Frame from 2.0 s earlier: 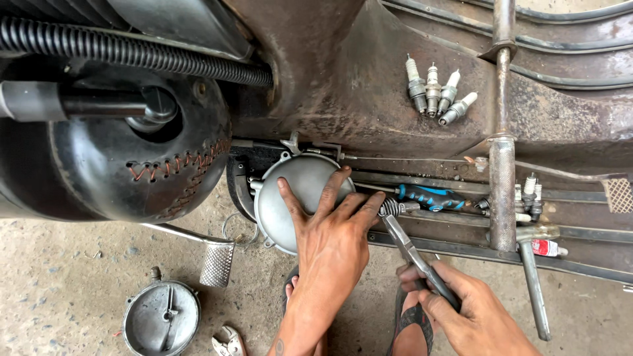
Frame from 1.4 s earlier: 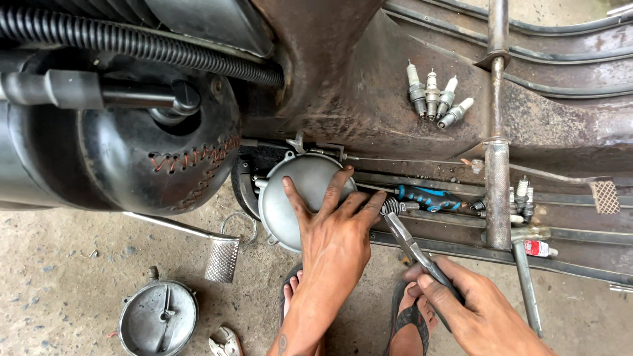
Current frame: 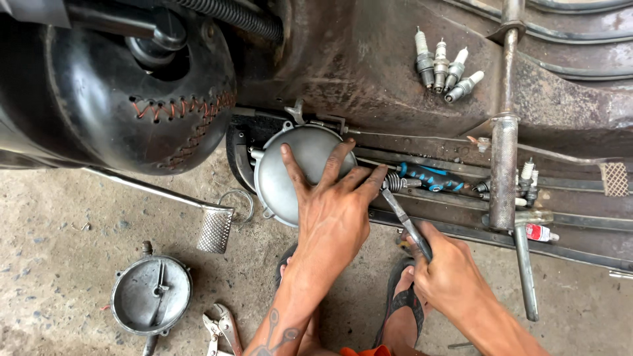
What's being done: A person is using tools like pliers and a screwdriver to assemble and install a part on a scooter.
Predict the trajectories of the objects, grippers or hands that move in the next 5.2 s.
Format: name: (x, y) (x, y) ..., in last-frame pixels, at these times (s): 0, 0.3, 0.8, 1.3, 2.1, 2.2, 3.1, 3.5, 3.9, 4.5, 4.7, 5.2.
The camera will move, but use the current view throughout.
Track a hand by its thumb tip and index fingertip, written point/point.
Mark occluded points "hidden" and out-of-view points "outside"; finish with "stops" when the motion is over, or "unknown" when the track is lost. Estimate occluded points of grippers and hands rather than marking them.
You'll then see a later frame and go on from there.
silver clutch cover with spring lever: (302, 172) (301, 171) (302, 170) (304, 169) (306, 171) (307, 170) (310, 172) (306, 165) (315, 176) (342, 178) (345, 171) (331, 171)
black-handled pliers: (408, 224) (407, 223) (406, 224) (417, 226) (419, 234) (424, 236) (423, 229) (408, 240) (474, 226) (486, 236) (480, 235) (471, 240)
left hand: (358, 202)/(383, 166) (360, 200)/(383, 164) (377, 192)/(386, 163) (370, 193)/(383, 161) (375, 191)/(387, 162) (383, 192)/(389, 161) (374, 194)/(391, 163) (376, 190)/(388, 160) (365, 206)/(379, 188) (422, 257)/(429, 238) (421, 266)/(430, 232) (304, 243)/(317, 168)
right hand: (422, 251)/(408, 238) (425, 252)/(407, 232) (416, 249)/(402, 242) (414, 251)/(399, 243) (419, 254)/(403, 272) (429, 256)/(406, 255) (421, 244)/(407, 261) (407, 263)/(395, 266) (460, 252)/(445, 243) (454, 263)/(449, 245) (443, 250)/(437, 236) (437, 249)/(439, 240)

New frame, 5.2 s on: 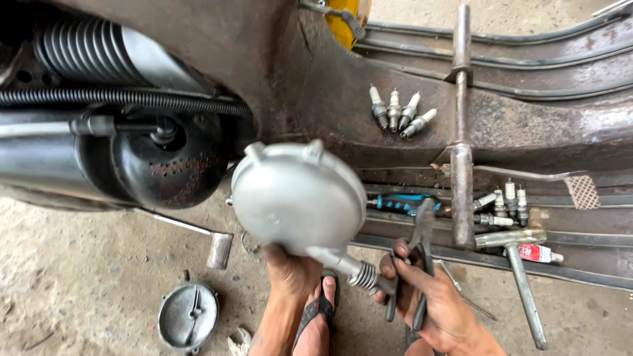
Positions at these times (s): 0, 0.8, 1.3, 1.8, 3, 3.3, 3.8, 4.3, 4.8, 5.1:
silver clutch cover with spring lever: (299, 200) (319, 167) (306, 155) (294, 161) (301, 156) (298, 164) (276, 158) (286, 164) (322, 179) (330, 178)
black-handled pliers: (419, 252) (382, 256) (393, 257) (371, 215) (406, 216) stops
left hand: (268, 253)/(296, 199) (301, 195)/(297, 169) (295, 185)/(283, 161) (277, 164)/(276, 156) (296, 174)/(277, 159) (275, 180)/(268, 164) (270, 188)/(245, 181) (277, 213)/(251, 182) (317, 240)/(288, 202) (325, 233)/(288, 196)
right hand: (398, 263)/(402, 255) (372, 273)/(367, 285) (388, 276)/(379, 277) (364, 229)/(377, 192) (377, 267)/(353, 269) (363, 273)/(354, 266) (367, 255)/(350, 253) (379, 289)/(345, 245) (378, 286)/(350, 266) (373, 280)/(353, 259)

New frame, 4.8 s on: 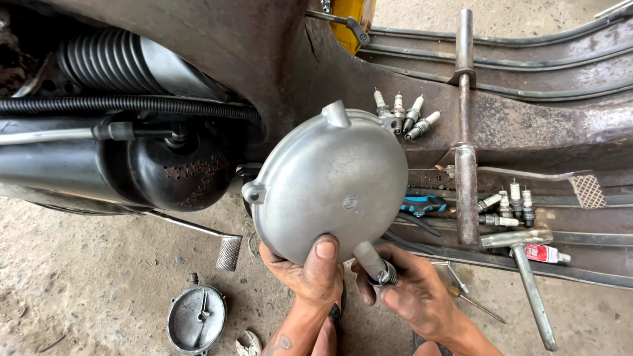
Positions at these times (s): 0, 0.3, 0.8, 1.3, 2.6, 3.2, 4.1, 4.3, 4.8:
silver clutch cover with spring lever: (329, 187) (337, 185) (355, 186) (373, 182) (357, 205) (327, 224) (326, 218) stops
left hand: (326, 246)/(297, 209) (333, 239)/(296, 203) (335, 231)/(317, 194) (370, 220)/(350, 223) (336, 230)/(349, 259) (285, 245)/(291, 269) (298, 236)/(319, 275) (349, 281)/(333, 286) (352, 256)/(371, 233)
right hand: (385, 290)/(357, 271) (381, 284)/(360, 264) (372, 298)/(348, 289) (368, 305)/(359, 295) (422, 261)/(423, 253) (387, 268)/(381, 244) (381, 273)/(409, 220) (396, 265)/(415, 230) (434, 271)/(435, 254)

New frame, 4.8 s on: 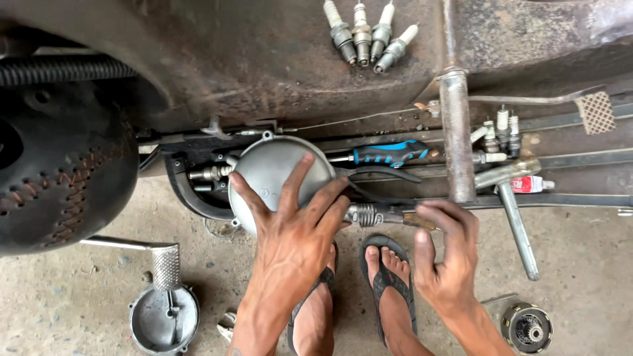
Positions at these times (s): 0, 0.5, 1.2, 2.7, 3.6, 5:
silver clutch cover with spring lever: (283, 188) (266, 189) (265, 193) (255, 197) (264, 196) (265, 195)
black-handled pliers: (376, 178) (371, 183) (394, 187) stops
left hand: (325, 233)/(344, 203) (329, 216)/(326, 201) (327, 222)/(328, 196) (333, 243)/(332, 234) (322, 230)/(333, 224) (324, 220)/(326, 201)
right hand: (423, 232)/(422, 210) (399, 212)/(400, 200) (369, 247)/(394, 191) (344, 246)/(364, 198) (348, 220)/(353, 222) (358, 215)/(356, 206)

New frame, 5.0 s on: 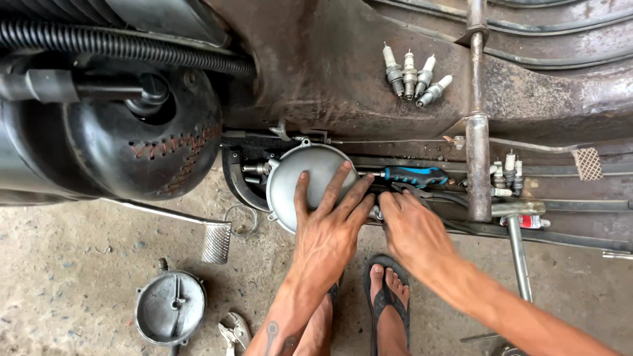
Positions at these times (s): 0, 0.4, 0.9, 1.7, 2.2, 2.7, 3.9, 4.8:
silver clutch cover with spring lever: (313, 191) (311, 190) (313, 192) (311, 186) (309, 190) (309, 187) (310, 203) (327, 208)
left hand: (368, 215)/(371, 199) (365, 213)/(366, 201) (360, 213)/(367, 204) (369, 206)/(365, 193) (368, 207)/(364, 194) (373, 210)/(369, 190) (355, 223)/(370, 212) (382, 238)/(388, 230)
right hand: (386, 222)/(385, 214) (369, 236)/(398, 231) (374, 225)/(386, 219) (381, 210)/(368, 198) (376, 214)/(364, 193) (383, 209)/(369, 199) (385, 227)/(378, 217) (400, 256)/(411, 209)

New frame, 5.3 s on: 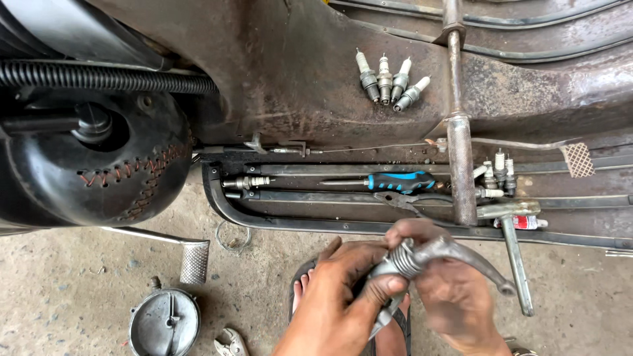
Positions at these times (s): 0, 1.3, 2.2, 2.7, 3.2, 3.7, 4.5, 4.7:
silver clutch cover with spring lever: (381, 292) (382, 298) (381, 287) (376, 281) (374, 280) (373, 277) (367, 285) (375, 282)
left hand: (401, 281)/(404, 262) (384, 242)/(352, 259) (364, 238)/(374, 229) (367, 253)/(374, 236) (356, 247)/(365, 219) (352, 247)/(361, 221) (349, 243)/(347, 217) (352, 252)/(355, 217)
right hand: (431, 318)/(403, 234) (407, 243)/(369, 222) (373, 262)/(365, 236) (370, 268)/(356, 250) (358, 274)/(359, 241) (365, 262)/(354, 239) (362, 252)/(350, 236) (360, 263)/(356, 246)

